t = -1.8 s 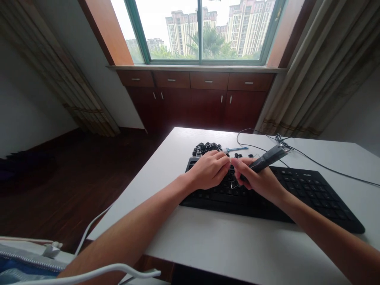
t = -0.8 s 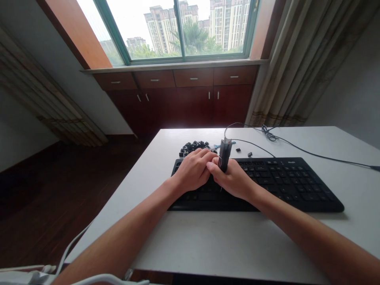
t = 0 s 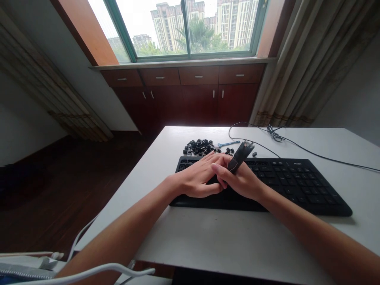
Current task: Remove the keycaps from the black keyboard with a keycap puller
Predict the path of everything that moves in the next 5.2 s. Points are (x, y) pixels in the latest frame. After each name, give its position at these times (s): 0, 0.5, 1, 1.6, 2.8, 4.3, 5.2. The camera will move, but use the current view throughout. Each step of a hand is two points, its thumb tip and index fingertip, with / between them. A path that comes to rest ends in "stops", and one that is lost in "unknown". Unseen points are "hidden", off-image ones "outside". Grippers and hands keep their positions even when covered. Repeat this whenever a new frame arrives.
left hand: (222, 187)/(222, 186) (220, 185)/(220, 186) (228, 184)/(240, 178) (223, 180)/(229, 178) (212, 155)/(221, 152) (225, 186)/(236, 177) (222, 194)/(233, 178)
right hand: (214, 166)/(222, 180) (215, 160)/(223, 184) (213, 166)/(226, 179) (223, 154)/(229, 172) (216, 158)/(224, 174) (215, 161)/(226, 176) (221, 155)/(230, 172)

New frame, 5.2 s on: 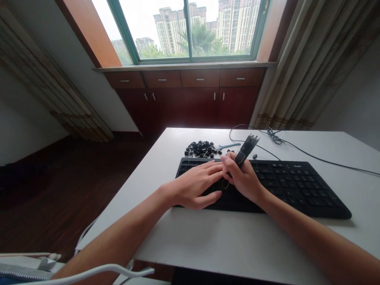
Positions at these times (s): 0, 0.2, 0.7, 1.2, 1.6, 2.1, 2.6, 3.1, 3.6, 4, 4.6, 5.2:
black keycap puller with wire loop: (240, 158) (237, 161) (235, 160) (227, 161) (227, 163) (228, 165) (232, 164) (231, 166) (233, 164) (239, 159) (234, 160) (229, 160)
left hand: (222, 195)/(234, 180) (215, 194)/(223, 186) (221, 194)/(215, 196) (218, 193)/(217, 196) (217, 196)/(216, 199) (219, 198)/(218, 200) (223, 199)/(221, 197) (219, 198)/(227, 198) (219, 196)/(230, 197) (219, 198)/(230, 197) (220, 196)/(223, 190) (221, 191)/(223, 191)
right hand: (222, 157)/(231, 174) (220, 158)/(228, 174) (219, 158)/(227, 174) (213, 160)/(223, 173) (213, 163)/(222, 176) (213, 166)/(224, 176) (215, 167)/(225, 178) (215, 166)/(226, 178) (217, 163)/(227, 176) (221, 157)/(228, 173) (219, 158)/(227, 173) (216, 161)/(224, 174)

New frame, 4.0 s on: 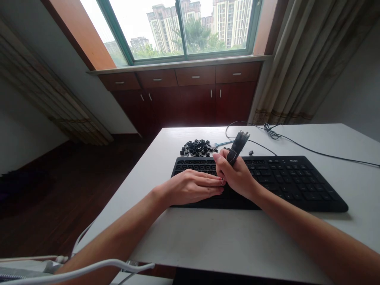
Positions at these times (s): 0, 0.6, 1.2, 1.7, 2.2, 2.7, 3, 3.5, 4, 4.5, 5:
black keycap puller with wire loop: (232, 157) (228, 157) (223, 158) (221, 162) (225, 163) (227, 163) (227, 163) (234, 156) (228, 158) (224, 161) (224, 162)
left hand: (214, 196)/(225, 195) (215, 195)/(218, 188) (216, 190)/(218, 189) (214, 198)/(217, 201) (215, 197)/(223, 197) (218, 198)/(227, 196) (217, 199)/(227, 197) (215, 195)/(221, 191) (212, 183)/(216, 173) (216, 185)/(221, 158) (222, 186)/(228, 161)
right hand: (214, 155)/(222, 171) (213, 156)/(221, 172) (210, 159)/(218, 172) (205, 166)/(216, 175) (207, 165)/(219, 176) (209, 162)/(221, 175) (208, 164)/(221, 175) (215, 154)/(224, 169) (213, 158)/(219, 172) (206, 164)/(215, 177) (206, 165)/(215, 179)

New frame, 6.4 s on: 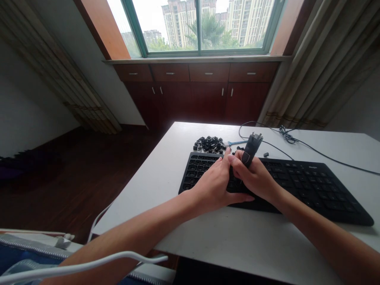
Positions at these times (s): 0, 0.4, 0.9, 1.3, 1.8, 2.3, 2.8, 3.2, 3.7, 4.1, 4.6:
black keycap puller with wire loop: (248, 158) (246, 158) (246, 159) (256, 151) (266, 151) (277, 147) (270, 150) (257, 156) (245, 157) (241, 155) (247, 151)
left hand: (253, 202)/(237, 152) (252, 201)/(245, 155) (245, 189)/(246, 161) (249, 190)/(243, 156) (236, 181)/(235, 161) (228, 179)/(237, 176) (229, 180)/(239, 177) (230, 181)/(236, 181) (231, 181)/(234, 183) stops
right hand: (230, 158)/(237, 171) (228, 160)/(238, 175) (226, 162)/(234, 176) (234, 150)/(241, 168) (245, 145)/(250, 161) (261, 137)/(260, 157) (253, 141)/(250, 164) (240, 151)/(245, 171) (231, 154)/(238, 171) (226, 154)/(237, 169) (231, 149)/(241, 170)

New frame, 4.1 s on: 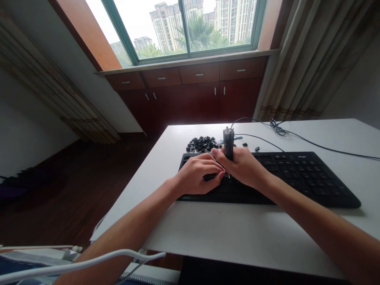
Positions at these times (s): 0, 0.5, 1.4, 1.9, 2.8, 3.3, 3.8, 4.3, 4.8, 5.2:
black keycap puller with wire loop: (229, 151) (233, 148) (233, 151) (230, 151) (230, 149) (233, 144) (249, 141) (254, 146) (251, 146) (251, 145)
left hand: (222, 175)/(226, 178) (223, 175)/(227, 178) (223, 174)/(226, 178) (221, 178)/(222, 182) (228, 186)/(230, 185) (228, 184)/(233, 184) (204, 173)/(208, 160) (202, 158)/(204, 156) (196, 147)/(200, 143) (203, 153)/(208, 146)
right hand: (214, 152)/(226, 165) (218, 147)/(231, 166) (217, 152)/(228, 167) (213, 156)/(225, 167) (215, 149)/(225, 166) (219, 142)/(227, 160) (231, 137)/(233, 153) (234, 133)/(232, 144) (232, 135)/(229, 146) (231, 136)/(229, 147)

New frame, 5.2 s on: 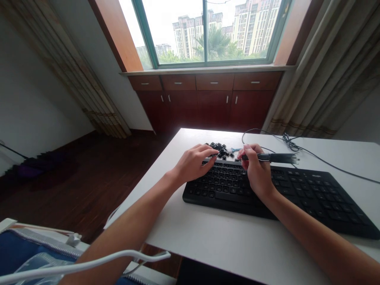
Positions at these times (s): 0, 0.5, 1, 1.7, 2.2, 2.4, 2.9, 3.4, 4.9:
black keycap puller with wire loop: (265, 158) (266, 156) (255, 157) (241, 165) (240, 164) (236, 166) (243, 166) (246, 165) (244, 161)
left hand: (216, 158)/(221, 153) (235, 194)/(237, 188) (235, 195)/(236, 193) (233, 194)/(233, 194) (229, 195)/(223, 193) (230, 198)/(221, 198) (247, 208)/(244, 173) (243, 194)/(244, 163) (240, 198)/(238, 179)
right hand: (246, 146)/(243, 156) (245, 146)/(243, 157) (237, 151)/(242, 172) (226, 164)/(235, 179) (221, 166)/(233, 186) (220, 167)/(231, 183) (224, 166)/(234, 187) (227, 165)/(238, 187) (227, 162)/(237, 181)

